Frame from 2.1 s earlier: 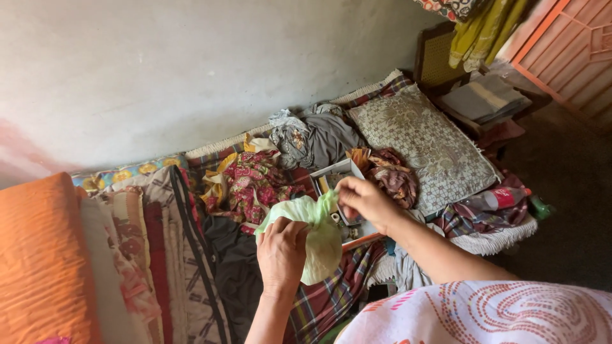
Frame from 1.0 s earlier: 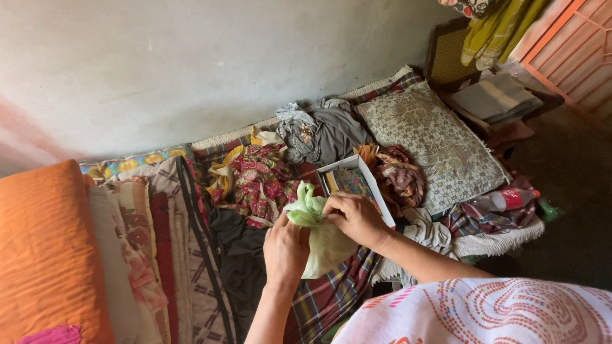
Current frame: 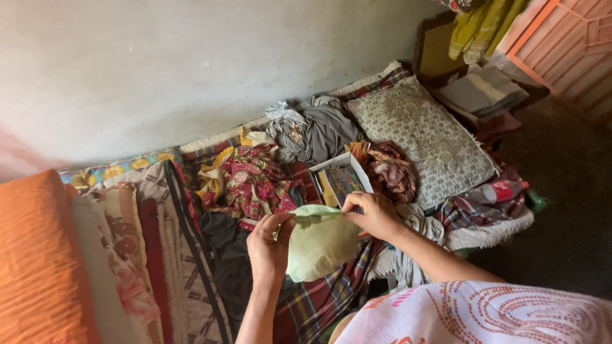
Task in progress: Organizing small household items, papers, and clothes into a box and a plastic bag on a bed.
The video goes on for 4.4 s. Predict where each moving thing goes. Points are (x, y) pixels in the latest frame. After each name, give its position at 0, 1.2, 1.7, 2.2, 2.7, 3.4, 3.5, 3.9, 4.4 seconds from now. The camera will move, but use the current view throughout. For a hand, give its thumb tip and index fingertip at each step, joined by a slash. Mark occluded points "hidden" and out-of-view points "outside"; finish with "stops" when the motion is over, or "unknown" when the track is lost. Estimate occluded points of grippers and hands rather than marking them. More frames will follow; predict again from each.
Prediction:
light green plastic bag: (318, 243) (305, 251) (298, 255) (301, 238) (306, 254) (314, 257) (305, 251) (293, 236) (316, 273)
white plastic bag: hidden hidden (296, 242) (302, 247) (303, 243) (311, 260) (307, 268) (309, 261) (330, 252)
left hand: (295, 221)/(292, 216) (313, 236)/(289, 204) (255, 244)/(246, 228) (301, 260)/(276, 207) (265, 251)/(276, 234) (288, 236)/(283, 228) (279, 234)/(277, 230) (287, 247)/(283, 241) (321, 244)/(311, 235)
right hand: (343, 217)/(348, 212) (311, 229)/(311, 234) (339, 273)/(327, 237) (317, 244)/(297, 228) (314, 240)/(310, 232) (320, 257)/(316, 243) (325, 259)/(321, 251) (339, 213)/(339, 223) (338, 196)/(335, 203)

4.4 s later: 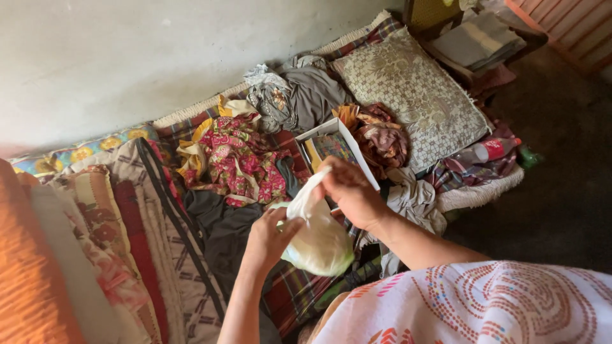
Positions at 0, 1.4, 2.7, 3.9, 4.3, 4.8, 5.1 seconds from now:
light green plastic bag: (301, 253) (247, 240) (274, 273) (288, 268) (295, 272) (305, 277) (277, 262)
white plastic bag: (316, 234) (311, 226) (299, 200) (312, 195) (317, 190) (361, 245) (317, 232)
yellow cloth: hidden (311, 223) (295, 217) (346, 196) (373, 196) (343, 212) (346, 181)
left hand: (306, 224)/(296, 214) (294, 219)/(282, 198) (272, 236)/(251, 190) (278, 233)/(269, 189) (290, 234)/(280, 189) (326, 227)/(320, 212) (277, 203)/(283, 202)
right hand: (323, 177)/(319, 184) (321, 225)/(310, 192) (315, 232)/(304, 207) (352, 168)/(347, 168) (389, 149)/(395, 144) (358, 163)/(358, 174) (408, 143)/(401, 142)

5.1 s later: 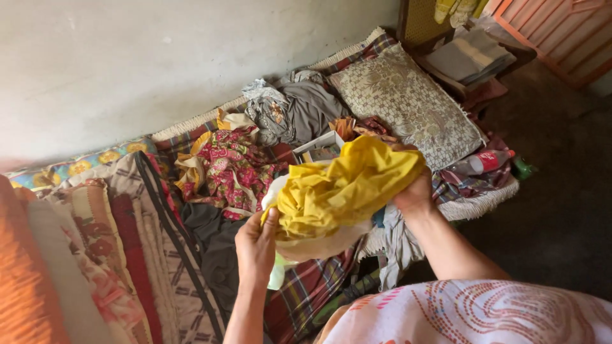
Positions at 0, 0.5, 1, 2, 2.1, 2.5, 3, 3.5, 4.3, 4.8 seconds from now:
light green plastic bag: (277, 272) (243, 257) (272, 266) (269, 262) (266, 258) (273, 267) (283, 264) (237, 252) (292, 255) (284, 254)
white plastic bag: (316, 241) (294, 243) (301, 225) (308, 241) (298, 239) (271, 211) (313, 236) (353, 259) (342, 252) (321, 209)
yellow cloth: (342, 189) (322, 194) (354, 160) (329, 183) (333, 181) (352, 168) (315, 201) (309, 219) (317, 197) (295, 199)
left hand: (276, 213)/(281, 212) (274, 207)/(276, 204) (265, 212)/(268, 207) (240, 208)/(260, 209) (240, 210)/(255, 210) (263, 205)/(261, 196) (265, 229)/(274, 233) (262, 210)/(278, 211) (289, 206)/(295, 204) (252, 200)/(272, 196)
right hand: (401, 151)/(394, 151) (364, 215)/(345, 141) (397, 142)/(377, 135) (434, 139)/(410, 136) (448, 135)/(421, 132) (417, 150)/(381, 123) (344, 186)/(335, 159) (323, 233)/(321, 214) (357, 195)/(340, 180) (335, 217)/(333, 195)

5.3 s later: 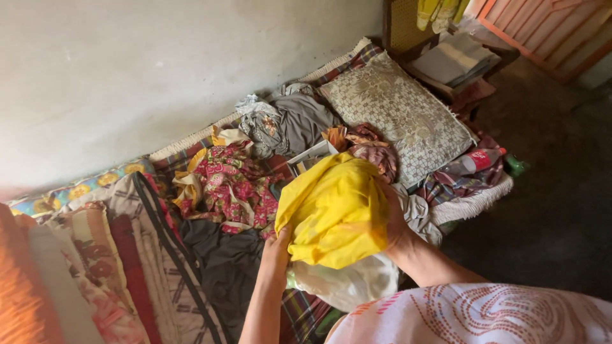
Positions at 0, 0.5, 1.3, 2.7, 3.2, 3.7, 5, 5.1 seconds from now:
light green plastic bag: (291, 279) (239, 252) (250, 258) (294, 248) (294, 237) (294, 219) (307, 209) (303, 214)
white plastic bag: (346, 280) (306, 230) (314, 235) (385, 193) (421, 191) (481, 183) (533, 228) (533, 228)
yellow cloth: (333, 210) (372, 193) (345, 201) (454, 159) (495, 160) (562, 169) hidden hidden
white paper with black printed border: hidden hidden hidden (293, 246) (297, 231) (298, 217) (309, 221) (305, 221)
left hand: (286, 226)/(295, 233) (279, 222)/(283, 216) (288, 243)/(291, 229) (249, 249)/(269, 222) (257, 241)/(280, 216) (259, 217)/(278, 193) (290, 204)/(298, 171) (289, 208)/(296, 177)
right hand: (378, 172)/(354, 169) (422, 169)/(372, 153) (328, 259)/(315, 233) (438, 173)/(443, 159) (472, 180)/(482, 166) (531, 193)/(535, 185) (309, 224)/(293, 223) (299, 216)/(289, 213)

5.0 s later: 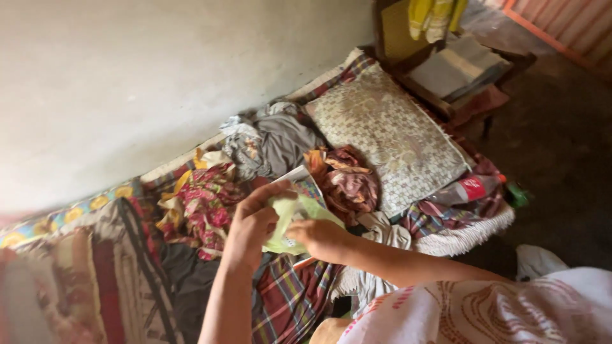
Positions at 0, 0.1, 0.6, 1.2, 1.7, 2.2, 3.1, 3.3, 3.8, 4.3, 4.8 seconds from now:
light green plastic bag: (298, 220) (295, 224) (279, 226) (291, 240) (292, 247) (324, 259) (276, 244) (269, 238) (242, 253) (276, 261) (244, 240)
white paper with black printed border: (295, 234) (293, 233) (288, 228) (304, 191) (305, 200) (314, 205) (297, 195) (320, 197) (294, 203) (310, 196) (311, 203)
folded beige paper: hidden hidden hidden (302, 229) (308, 237) (342, 253) (288, 234) (286, 221) (261, 257) (288, 262) hidden
left hand: (276, 216)/(287, 183) (276, 219)/(286, 188) (264, 223)/(270, 189) (270, 212)/(270, 198) (264, 210)/(285, 216) (282, 210)/(303, 219) (250, 215)/(253, 218) (252, 224)/(249, 217) (242, 229)/(239, 227) (244, 223)/(246, 240) (318, 226)/(298, 214)
right hand: (304, 233)/(288, 232) (295, 225)/(286, 221) (293, 225)/(293, 219) (326, 189)/(322, 183) (324, 193)/(315, 187) (331, 202)/(314, 189) (346, 180)/(347, 177) (347, 182)/(352, 180) (345, 186)/(346, 185) (345, 176)/(338, 180) (314, 202)/(329, 208)

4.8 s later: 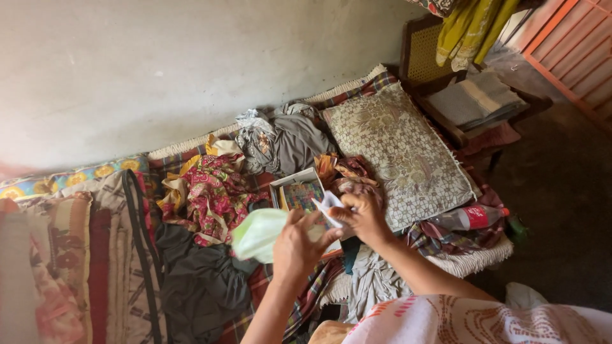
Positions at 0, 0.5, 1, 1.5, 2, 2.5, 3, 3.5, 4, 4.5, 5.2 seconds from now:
light green plastic bag: (260, 236) (316, 276) (271, 222) (308, 238) (288, 235) (302, 245) (289, 240) (294, 237) (314, 239) (294, 245) (303, 231)
white paper with black printed border: (331, 208) (332, 231) (316, 193) (394, 189) (332, 236) (326, 230) (356, 216) (330, 204) (305, 239) (298, 230) (289, 219)
folded beige paper: hidden hidden hidden (324, 233) (311, 230) (327, 232) (357, 205) (323, 215) hidden hidden hidden
left hand: (337, 232)/(317, 217) (303, 222)/(303, 225) (302, 202)/(307, 203) (285, 200)/(296, 192) (261, 207)/(269, 196) (278, 216)/(289, 206) (248, 215)/(259, 202) (258, 215)/(268, 193) (268, 223)/(284, 201) (269, 222)/(285, 205) (273, 218)/(277, 197)
right hand: (334, 207)/(347, 216) (356, 190)/(347, 190) (308, 240)/(308, 206) (395, 189)/(391, 184) (336, 229)/(329, 218) (326, 237)/(321, 219) (366, 209)/(355, 203) (332, 227)/(328, 206) (306, 270)/(297, 260) (286, 259)/(289, 237) (298, 235)/(294, 228)

